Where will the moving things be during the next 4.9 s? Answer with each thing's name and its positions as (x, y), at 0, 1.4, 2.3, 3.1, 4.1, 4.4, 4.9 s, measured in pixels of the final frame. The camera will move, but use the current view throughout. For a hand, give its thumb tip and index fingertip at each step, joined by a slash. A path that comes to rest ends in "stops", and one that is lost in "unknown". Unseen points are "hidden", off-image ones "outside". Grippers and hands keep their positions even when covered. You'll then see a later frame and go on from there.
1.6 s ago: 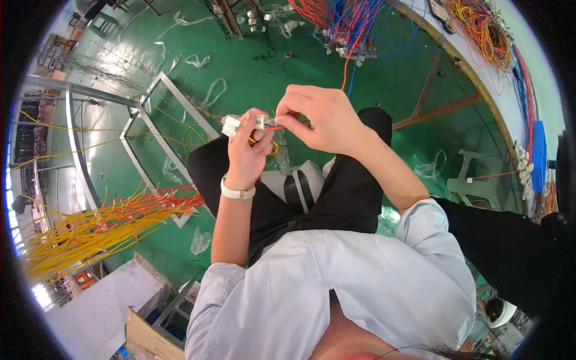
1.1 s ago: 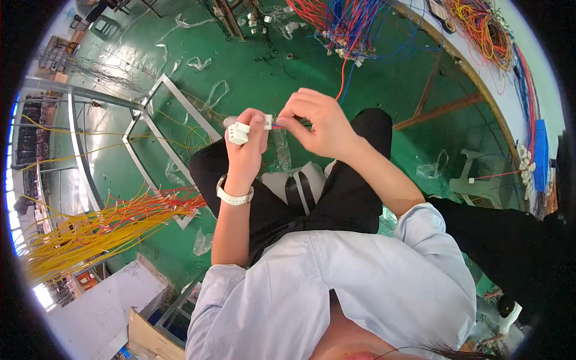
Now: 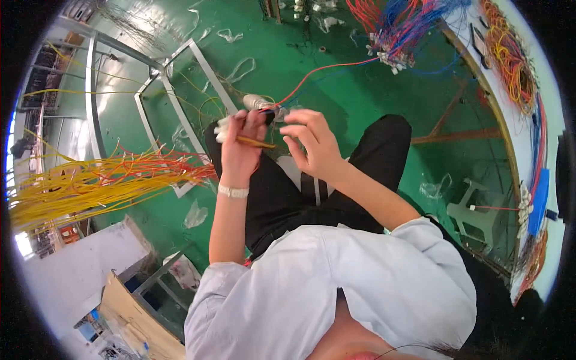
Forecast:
wire harness with white connectors: (241, 126) (233, 85) (283, 103) (299, 102) (310, 107) (311, 109) (304, 113)
left hand: (228, 119)/(241, 117) (235, 74)/(252, 73) (287, 86)/(283, 101) (297, 84)/(295, 103) (315, 96)/(312, 108) (312, 109)/(312, 118) (302, 106)/(305, 116)
right hand: (288, 142)/(286, 133) (462, 147)/(460, 136) (325, 127)/(324, 110) (327, 108)/(329, 107) (327, 117)/(327, 118) (334, 111)/(336, 114) (486, 65)/(487, 67)

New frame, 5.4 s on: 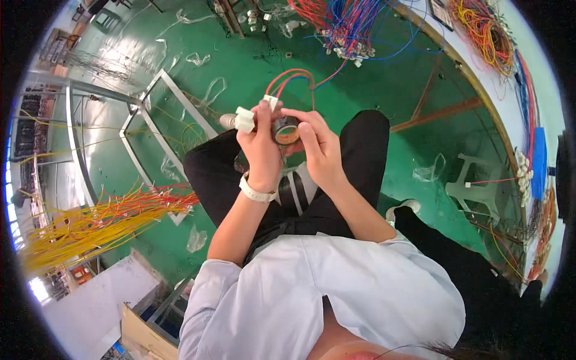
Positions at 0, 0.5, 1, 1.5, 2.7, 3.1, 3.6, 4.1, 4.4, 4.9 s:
wire harness with white connectors: (267, 105) (264, 116) (276, 131) (281, 132) (292, 147) (278, 140) (283, 131) (291, 132) (289, 140) (287, 157)
black tape roll: (287, 132) (280, 133) (294, 130) (294, 135) (301, 143) (295, 148) (292, 140) (298, 138) (288, 125) (290, 134)
left hand: (262, 105)/(274, 105) (266, 117)/(263, 116) (274, 131)/(279, 132) (282, 132)/(282, 135) (294, 153)/(284, 144) (282, 142)/(274, 138) (273, 125)/(281, 139) (284, 130)/(288, 145) (282, 139)/(283, 153) (285, 163)/(279, 158)
right hand: (300, 127)/(285, 116) (286, 136)/(289, 134) (307, 110)/(307, 106) (296, 113)/(296, 111) (294, 124)/(292, 112) (293, 136)/(286, 132) (295, 146)/(291, 115) (297, 147)/(299, 119) (299, 144)/(297, 114) (298, 142)/(288, 123)

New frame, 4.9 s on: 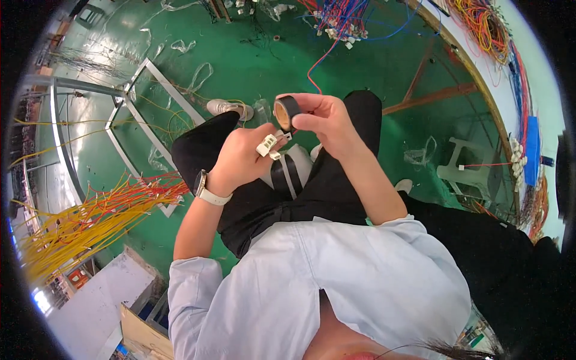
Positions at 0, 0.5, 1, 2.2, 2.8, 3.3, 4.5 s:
wire harness with white connectors: (282, 138) (275, 143) (270, 129) (272, 124) (278, 127) (282, 145) (284, 137)
black tape roll: (286, 112) (286, 129) (285, 128) (281, 125) (290, 120) (276, 119) (288, 113)
left hand: (280, 145)/(273, 140) (267, 134)/(274, 116) (273, 132)/(269, 119) (263, 120)/(268, 125) (269, 122)/(269, 130) (284, 145)/(278, 146) (285, 140)/(279, 144)
right hand: (294, 121)/(282, 102) (290, 138)/(285, 127) (292, 131)/(288, 129) (282, 132)/(279, 116) (291, 129)/(284, 102) (282, 127)/(276, 118) (297, 126)/(289, 123)

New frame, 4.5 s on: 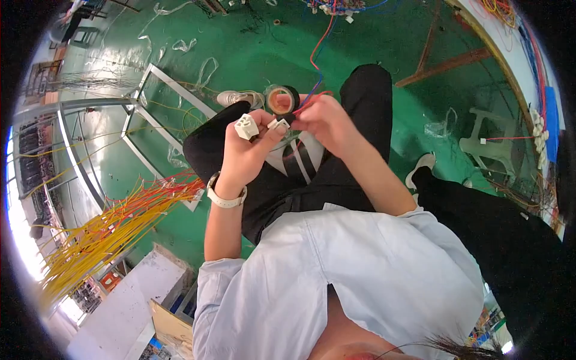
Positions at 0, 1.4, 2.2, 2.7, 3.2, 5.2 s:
wire harness with white connectors: (281, 125) (273, 136) (279, 147) (270, 150) (267, 143) (273, 165)
black tape roll: (283, 100) (286, 140) (282, 124) (281, 149) (281, 150) (275, 132)
left hand: (282, 128)/(277, 133) (275, 135)/(263, 136) (271, 139)/(276, 145) (259, 145)/(266, 145) (265, 145)/(270, 152) (259, 170)/(258, 184)
right hand: (292, 112)/(285, 109) (293, 132)/(285, 123) (291, 136)/(282, 103) (290, 161)/(278, 133) (292, 134)/(283, 132) (278, 151)/(258, 109)

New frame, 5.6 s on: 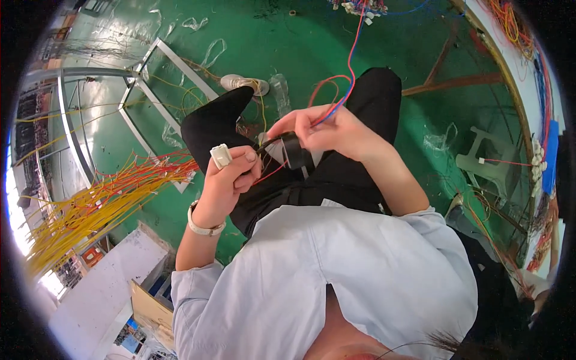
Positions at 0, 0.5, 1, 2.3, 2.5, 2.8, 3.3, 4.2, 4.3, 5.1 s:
wire harness with white connectors: (263, 148) (278, 143) (281, 136) (299, 147) (295, 149) (293, 139) (298, 137) (286, 131) (289, 123) (289, 129)
black tape roll: (293, 151) (304, 147) (296, 137) (299, 113) (309, 127) (314, 140) (314, 140) (306, 133) (297, 125) (305, 128)
left hand: (250, 155)/(253, 167) (277, 146)/(279, 159) (273, 134)/(273, 150) (294, 152)/(293, 176) (290, 152)/(289, 175) (289, 150)/(287, 154) (287, 156)/(291, 137) (277, 133)/(284, 143) (281, 127)/(287, 137) (278, 130)/(280, 151)
right hand: (310, 144)/(312, 146) (316, 151)/(284, 120) (301, 142)/(287, 124) (312, 131)/(297, 107) (317, 125)/(303, 124) (322, 149)/(304, 133) (323, 148)/(296, 122) (309, 145)/(287, 121) (308, 141)/(288, 117) (315, 134)/(300, 129)

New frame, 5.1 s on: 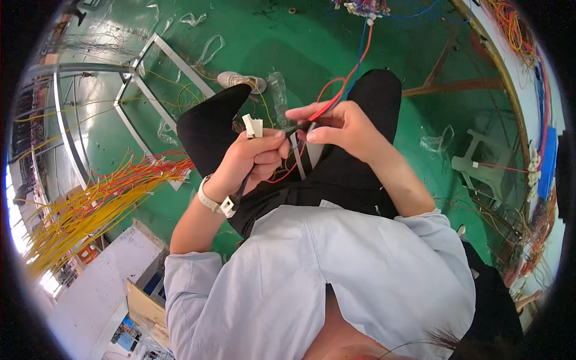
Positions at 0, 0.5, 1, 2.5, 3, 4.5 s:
wire harness with white connectors: (290, 132) (216, 143) (248, 93) (241, 118) (248, 199) (309, 185)
black tape roll: (306, 131) hidden hidden (499, 23) stops
left hand: (279, 133)/(281, 155) (233, 162)/(225, 172) (232, 95)/(242, 122) (190, 78)/(215, 82) (219, 167)/(224, 188) (302, 182)/(305, 181)
right hand: (316, 138)/(300, 133) (406, 115)/(407, 128) (483, 7)/(491, 6) (247, 134)/(249, 111) (357, 34)/(354, 34) (348, 71)/(363, 59)

